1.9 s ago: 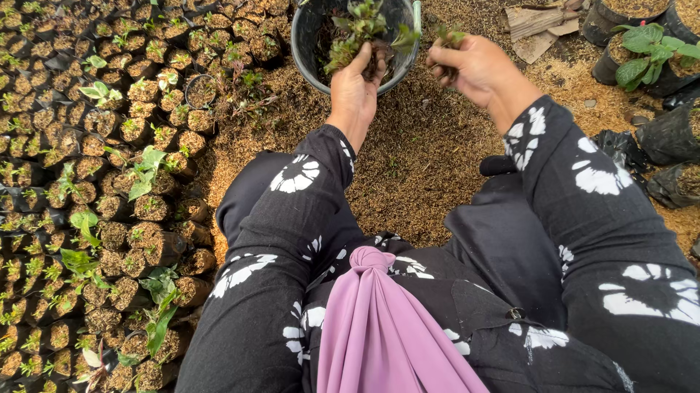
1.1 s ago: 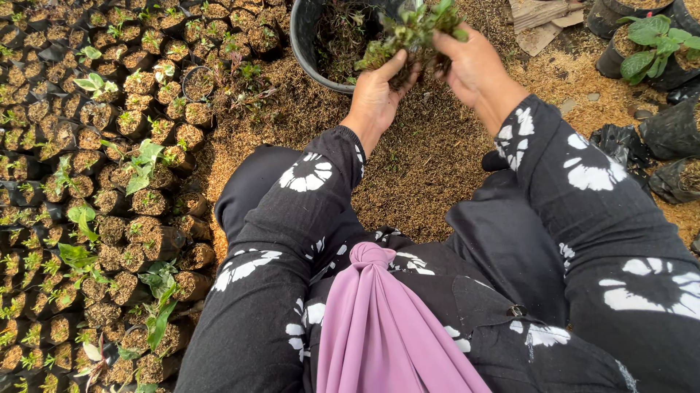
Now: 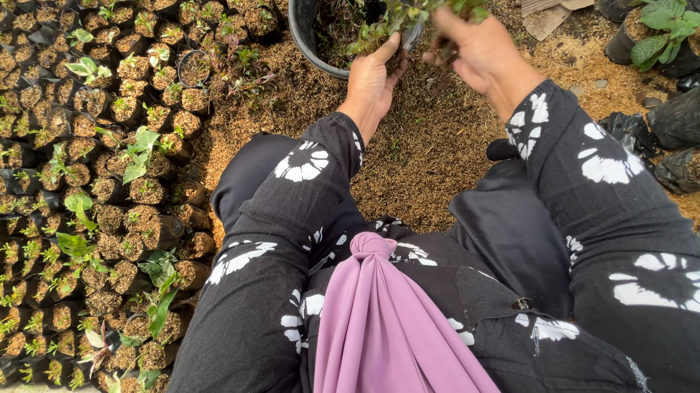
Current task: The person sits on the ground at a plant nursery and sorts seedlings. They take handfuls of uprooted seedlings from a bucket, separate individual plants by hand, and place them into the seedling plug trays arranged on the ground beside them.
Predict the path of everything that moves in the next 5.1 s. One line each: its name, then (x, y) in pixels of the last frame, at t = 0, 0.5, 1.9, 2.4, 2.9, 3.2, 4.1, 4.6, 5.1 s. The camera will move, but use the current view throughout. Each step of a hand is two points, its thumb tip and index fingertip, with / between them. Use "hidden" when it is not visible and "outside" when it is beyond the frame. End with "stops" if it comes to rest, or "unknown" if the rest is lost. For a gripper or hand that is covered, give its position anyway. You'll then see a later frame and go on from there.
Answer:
clump of leafy seedlings with soil: (392, 27) (393, 30) (390, 31) (409, 53) (383, 37) (399, 42) (372, 35) (390, 42) (401, 44)
small bunch of green seedlings: (456, 17) (447, 22) (461, 20) (455, 35) (451, 34) (448, 33) (439, 36) (454, 33) (445, 34)
left hand: (397, 37)/(399, 41) (399, 39)/(401, 39) (409, 46)/(412, 43) (422, 72)/(423, 69) (399, 47)/(403, 43) (418, 55)/(420, 58) (393, 33)/(394, 35) (400, 35)/(412, 40) (403, 24)/(423, 48)
right hand: (438, 19)/(434, 21) (423, 39)/(422, 30) (448, 12)/(450, 10) (444, 42)/(441, 34) (474, 25)/(475, 17) (426, 40)/(427, 37) (417, 39)/(414, 43) (441, 32)/(437, 30) (422, 50)/(419, 45)

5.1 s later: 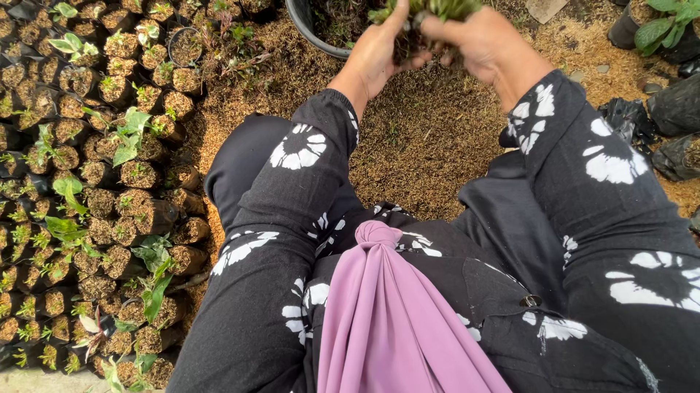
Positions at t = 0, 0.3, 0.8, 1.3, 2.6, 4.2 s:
clump of leafy seedlings with soil: (402, 22) (411, 22) (407, 22) (390, 24) (388, 26) (404, 49)
left hand: (406, 0)/(425, 27) (427, 34)/(432, 25) (430, 32)/(432, 28) (417, 27)/(416, 23) (387, 16)/(406, 20) (430, 55)/(428, 45)
right hand: (425, 29)/(422, 23) (432, 20)/(430, 18) (430, 20)/(428, 17) (428, 21)/(425, 20) (445, 14)/(438, 13) (405, 25)/(404, 20)

